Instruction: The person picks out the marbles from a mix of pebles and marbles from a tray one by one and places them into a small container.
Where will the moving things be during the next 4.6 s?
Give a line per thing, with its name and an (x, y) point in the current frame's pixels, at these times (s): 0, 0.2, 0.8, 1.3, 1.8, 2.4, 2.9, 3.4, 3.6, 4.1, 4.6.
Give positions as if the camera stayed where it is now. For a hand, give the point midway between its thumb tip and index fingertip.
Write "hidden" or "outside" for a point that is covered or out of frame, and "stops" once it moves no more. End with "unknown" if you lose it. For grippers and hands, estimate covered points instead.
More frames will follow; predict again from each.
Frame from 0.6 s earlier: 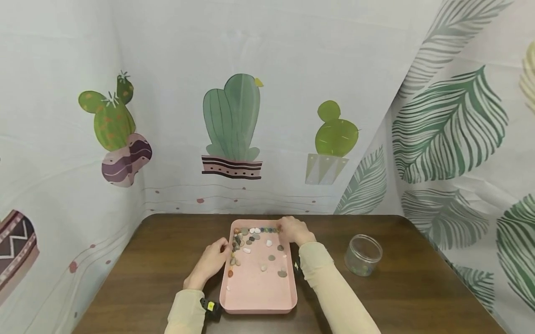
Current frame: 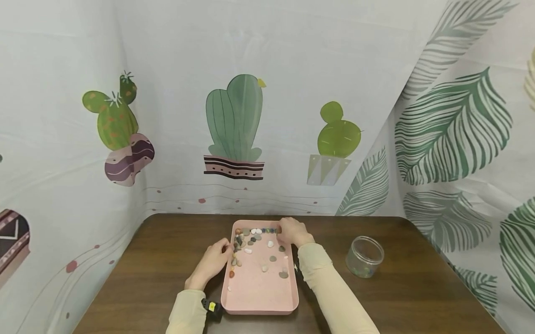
yellow marble: (279, 230) (280, 230) (285, 229) (297, 238) (325, 244) (364, 241) (368, 246) (367, 247) hidden hidden hidden
right hand: (281, 236) (282, 237) (286, 234) (299, 241) (327, 247) (367, 243) (372, 248) (370, 250) (368, 248) (351, 238) (304, 239)

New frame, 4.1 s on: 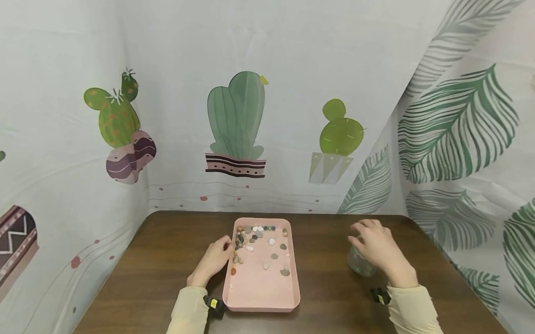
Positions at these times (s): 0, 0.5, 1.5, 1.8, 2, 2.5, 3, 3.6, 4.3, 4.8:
pale amber marble: (284, 230) (284, 230) (284, 229) (284, 229) (283, 229) (283, 227) (290, 231) (317, 235) (363, 237) (370, 244)
right hand: (353, 236) (306, 237) (288, 233) (287, 235) (287, 236) (283, 233) (291, 235) (318, 238) (365, 238) (372, 247)

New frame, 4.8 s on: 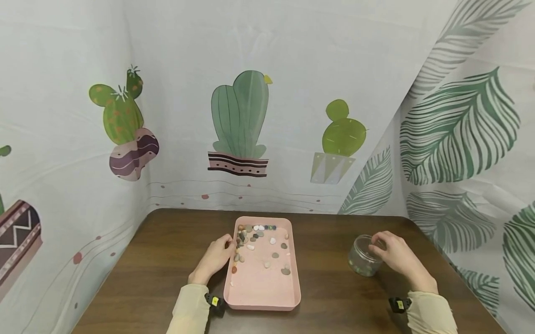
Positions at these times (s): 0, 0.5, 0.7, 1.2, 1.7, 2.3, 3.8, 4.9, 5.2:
blue marble: (274, 227) (274, 227) (274, 227) (274, 227) (274, 227) (274, 227) (275, 228) (285, 228) (292, 229)
right hand: (373, 247) (374, 251) (372, 249) (370, 240) (336, 235) (301, 233) (277, 233) (286, 231) (292, 232)

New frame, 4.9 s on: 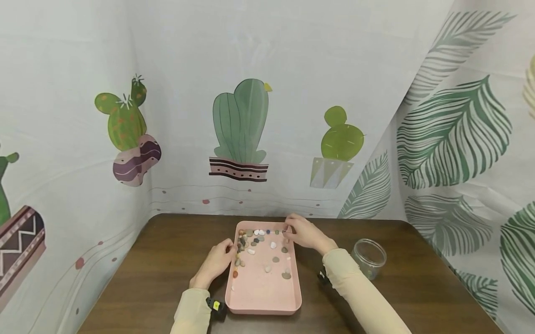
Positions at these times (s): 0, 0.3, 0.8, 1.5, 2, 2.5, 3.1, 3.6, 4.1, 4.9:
blue marble: (285, 231) (292, 232) (312, 230) (356, 234) (367, 243) (367, 246) hidden hidden hidden hidden
right hand: (286, 234) (292, 236) (314, 234) (358, 237) (370, 247) (370, 249) (367, 244) (321, 235) (292, 234) (287, 235)

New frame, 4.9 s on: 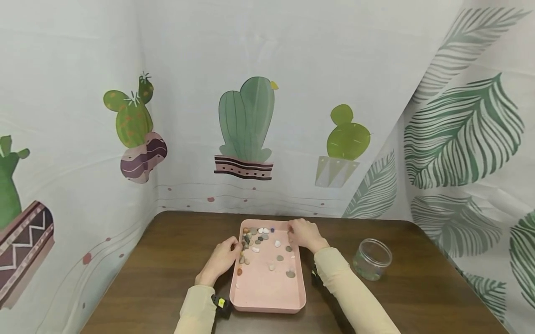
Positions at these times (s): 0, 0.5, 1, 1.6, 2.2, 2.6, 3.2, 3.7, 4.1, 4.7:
green marble: (290, 232) hidden hidden hidden (293, 230) (301, 236) (326, 241) (360, 241) (370, 243) hidden
right hand: (291, 234) (293, 237) (291, 236) (293, 241) (294, 236) (301, 240) (329, 243) (362, 244) (372, 247) (372, 251)

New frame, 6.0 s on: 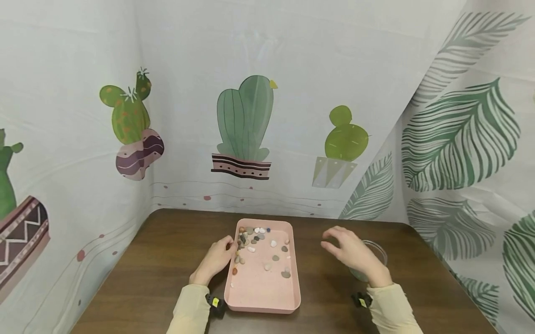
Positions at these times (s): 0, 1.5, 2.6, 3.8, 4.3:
dark blue marble: (268, 230) (268, 230) (269, 232) (288, 227) (299, 232)
right hand: (324, 242) (275, 231) (270, 235) (288, 229) (299, 235)

